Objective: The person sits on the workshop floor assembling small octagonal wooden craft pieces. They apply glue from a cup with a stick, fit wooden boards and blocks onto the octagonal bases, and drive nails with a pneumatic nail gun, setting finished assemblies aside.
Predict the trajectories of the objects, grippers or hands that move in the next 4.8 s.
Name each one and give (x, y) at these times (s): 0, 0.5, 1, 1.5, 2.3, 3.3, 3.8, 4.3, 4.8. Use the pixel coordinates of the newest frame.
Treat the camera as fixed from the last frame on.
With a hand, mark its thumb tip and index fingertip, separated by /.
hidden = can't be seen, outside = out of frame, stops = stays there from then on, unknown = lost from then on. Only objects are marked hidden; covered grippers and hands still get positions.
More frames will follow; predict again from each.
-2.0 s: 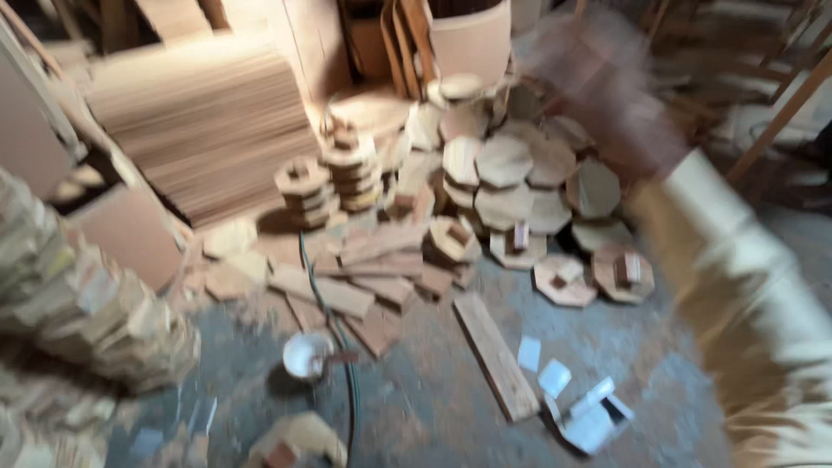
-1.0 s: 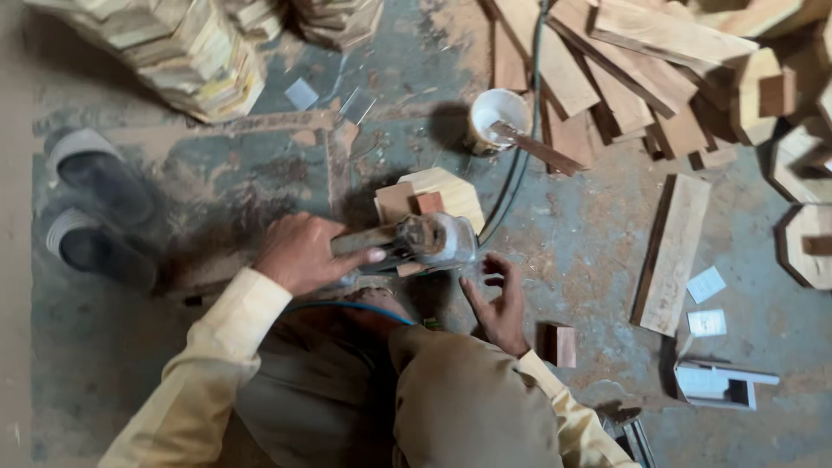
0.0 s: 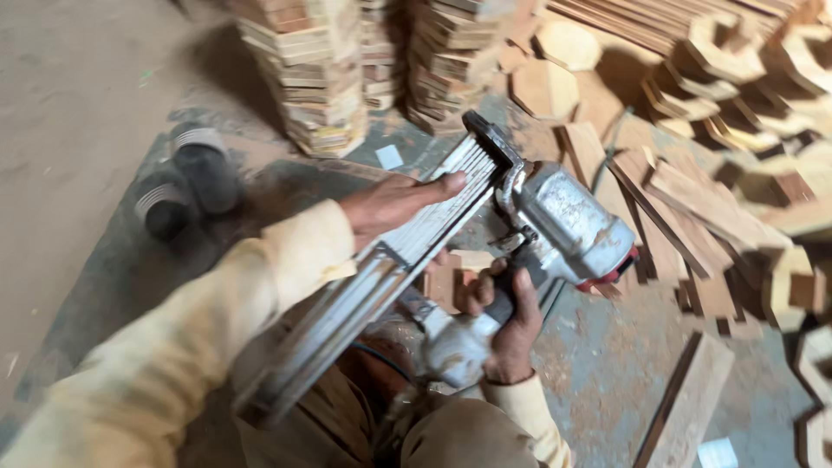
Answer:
silver pneumatic nail gun with red cap: (501, 260) (448, 313) (466, 332) (466, 324) (461, 322) (458, 322) (458, 321) (458, 311) (457, 311)
strip of nails: (432, 180) (432, 180) (432, 180) (432, 180) (451, 178) (442, 284) (439, 285) (430, 275) (445, 272)
left hand: (454, 178)/(446, 229) (394, 284)/(398, 292) (413, 307)/(399, 313) (416, 305)/(405, 309) (413, 305)/(414, 309) (405, 309)/(406, 312) (407, 308)/(401, 315) (417, 301)/(407, 307) (432, 283)/(412, 293)
right hand: (513, 278)/(491, 274) (455, 321)/(448, 329) (482, 348)/(463, 354) (528, 267)/(530, 279) (451, 188)/(453, 186) (455, 304)/(472, 295) (450, 302)/(456, 300) (438, 294)/(442, 285) (429, 312)/(434, 303)

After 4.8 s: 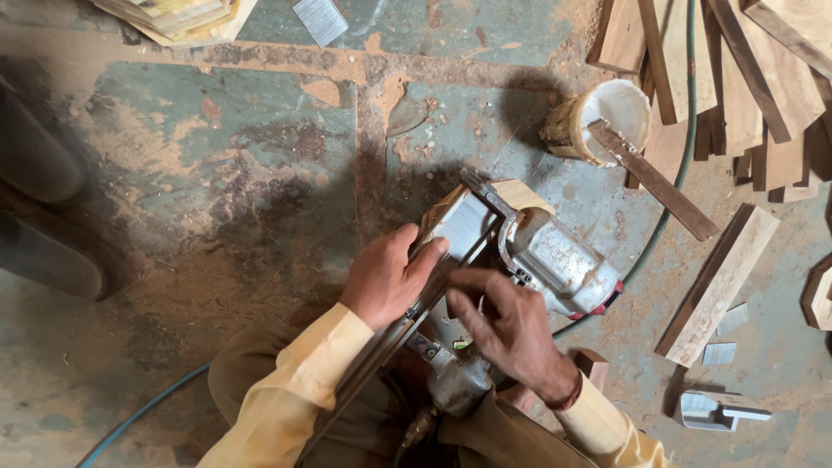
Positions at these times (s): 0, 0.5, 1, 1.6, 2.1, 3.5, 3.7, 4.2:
strip of nails: (320, 18) (320, 18) (339, 21) (397, 168) (434, 293) (434, 264) stops
left hand: (444, 242)/(415, 250) (447, 205)/(437, 183) (334, 21)/outside (392, 143)/(394, 136) (396, 275)/(389, 247) (410, 286)/(393, 289) (412, 280)/(392, 282) (375, 331)/(363, 304)
right hand: (453, 296)/(456, 277) (446, 312)/(450, 296) (455, 316)/(456, 304) (465, 291)/(466, 267) (464, 298)/(452, 304) (441, 301)/(443, 304) (439, 323)/(434, 292) (525, 352)/(515, 347)

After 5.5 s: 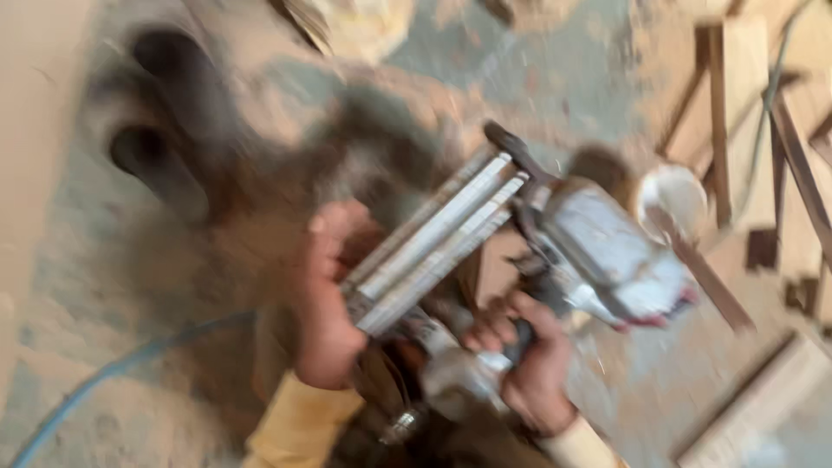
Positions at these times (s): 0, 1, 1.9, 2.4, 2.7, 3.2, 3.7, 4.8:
silver pneumatic nail gun with red cap: (526, 260) (764, 459) (690, 427) (691, 389) (695, 378) (705, 368) (654, 345) (695, 394)
L-shaped brown board jig: (494, 266) (506, 286) (514, 289) (521, 267) (525, 268) (527, 266) (523, 253) (507, 289)
left hand: (378, 271)/(355, 229) (495, 291)/(475, 250) (553, 263)/(482, 210) (560, 263)/(495, 219) (562, 262)/(497, 218) (567, 267)/(478, 211) (559, 258)/(470, 206) (511, 277)/(493, 238)
right hand: (523, 294)/(516, 316) outside outside (668, 441)/(678, 451) (671, 432)/(682, 443) (748, 452)/(721, 419) (695, 409)/(675, 353) (669, 434)/(684, 465)

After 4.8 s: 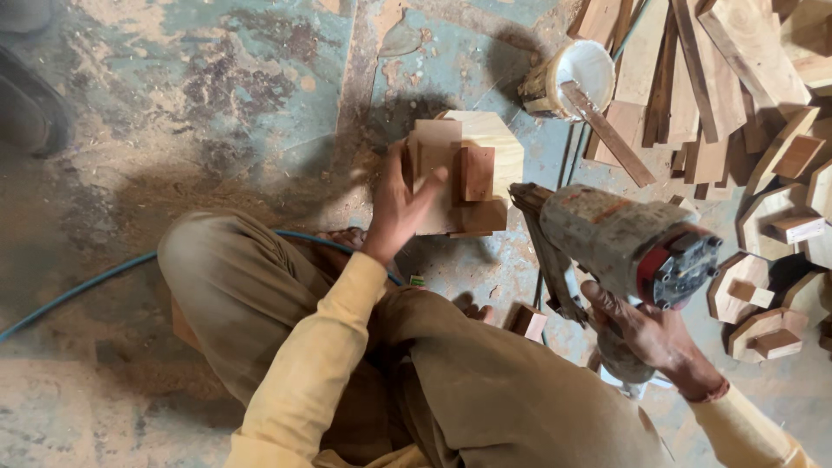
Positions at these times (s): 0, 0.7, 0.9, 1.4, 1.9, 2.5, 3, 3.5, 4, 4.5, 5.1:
silver pneumatic nail gun with red cap: (608, 254) (587, 277) (582, 279) (594, 289) stops
L-shaped brown board jig: (439, 189) (429, 181) (371, 169) (286, 119) (286, 133) (286, 133) (290, 122) (372, 202) (418, 196) (426, 201) (429, 188)
octagonal wooden base with block: (474, 169) (474, 169) (474, 169) (467, 172) (496, 166) (461, 175) (450, 170) (450, 170) (462, 172) (468, 174) (475, 169)
left hand: (443, 174)/(420, 139) (419, 202)/(411, 207) (337, 170)/(338, 178) (315, 156)/(302, 136) (403, 185)/(403, 166) (406, 191)/(407, 170) (284, 113)/(253, 100) (346, 182)/(346, 165) (402, 195)/(387, 183) (408, 198)/(390, 184) (411, 178)/(396, 174)
right hand: (589, 291)/(601, 313) (547, 296)/(595, 267) (544, 297)/(591, 269) (447, 200)/(488, 169) (526, 192)/(495, 174) (496, 277)/(483, 273) (473, 307)/(464, 303) (479, 280)/(474, 268) (498, 209)/(517, 184) (509, 205)/(512, 187) (515, 206)/(514, 193)

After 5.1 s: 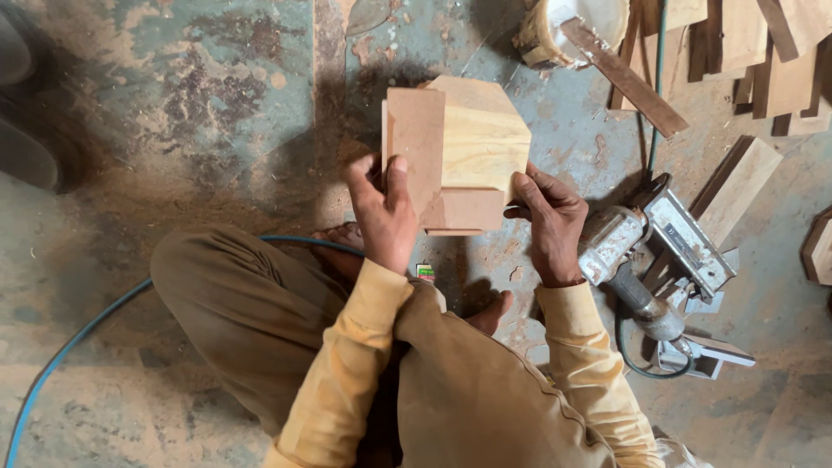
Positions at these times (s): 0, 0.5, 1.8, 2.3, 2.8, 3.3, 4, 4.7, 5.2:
L-shaped brown board jig: (420, 172) (420, 166) (388, 138) (384, 135) (429, 153) (440, 152) (458, 147) stops
dark blue pneumatic nail gun: (585, 403) (585, 403) (585, 403) (559, 399) (636, 381) (597, 164) (524, 123) (531, 116) (552, 124)
left hand: (400, 164)/(386, 160) (404, 151)/(400, 137) (375, 123)/(365, 137) (372, 119)/(360, 135) (418, 122)/(396, 137) (430, 121)/(404, 138) (441, 123)/(416, 135) stops
right hand: (525, 178)/(525, 163) (525, 174)/(524, 157) (497, 162)/(486, 151) (544, 423)/(589, 397) (607, 384)/(603, 387) (581, 198)/(579, 178) (531, 151)/(547, 150) (543, 147)/(555, 136) (552, 151)/(555, 137)

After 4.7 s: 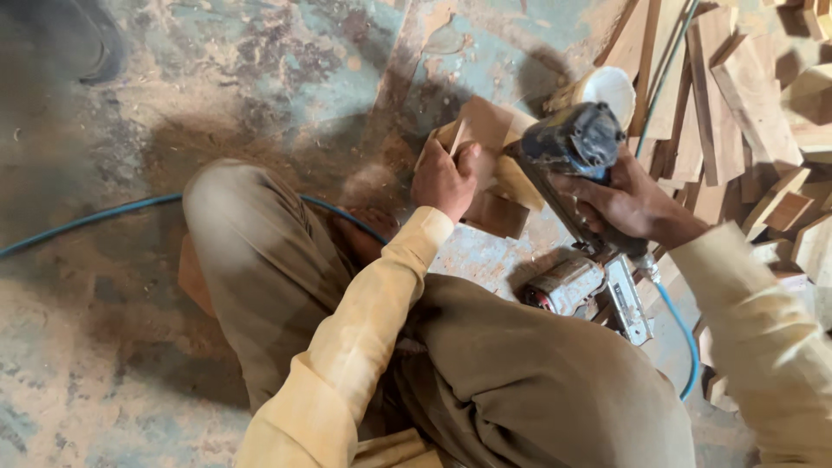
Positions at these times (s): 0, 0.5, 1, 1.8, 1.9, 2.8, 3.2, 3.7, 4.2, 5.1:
L-shaped brown board jig: (485, 166) (485, 169) (487, 170) (492, 167) (493, 163) (499, 161) (500, 162) (501, 161) (479, 172) (324, 109)
octagonal wooden base with block: (511, 159) (511, 159) (511, 159) (511, 159) (511, 159) (511, 159) (511, 159) (511, 159) (511, 159) (501, 174)
dark blue pneumatic nail gun: (572, 156) (586, 166) (596, 173) (586, 207) (578, 207) (582, 208) (584, 207) (609, 216) hidden hidden
left hand: (477, 145)/(446, 150) (475, 145)/(446, 149) (478, 146)/(449, 155) (485, 147)/(455, 157) (484, 148)/(454, 156) (488, 147)/(458, 156) (489, 148)/(460, 157) (489, 148)/(462, 157) (467, 161)/(441, 148) (320, 99)/(293, 75)
right hand: (563, 186)/(570, 182) (571, 191)/(570, 183) (580, 198)/(575, 188) (582, 235)/(579, 216) (579, 235)/(574, 207) (589, 240)/(592, 163) (596, 240)/(590, 176) (613, 250)/(614, 223) (595, 410)/(601, 402) (493, 200)/(480, 198)

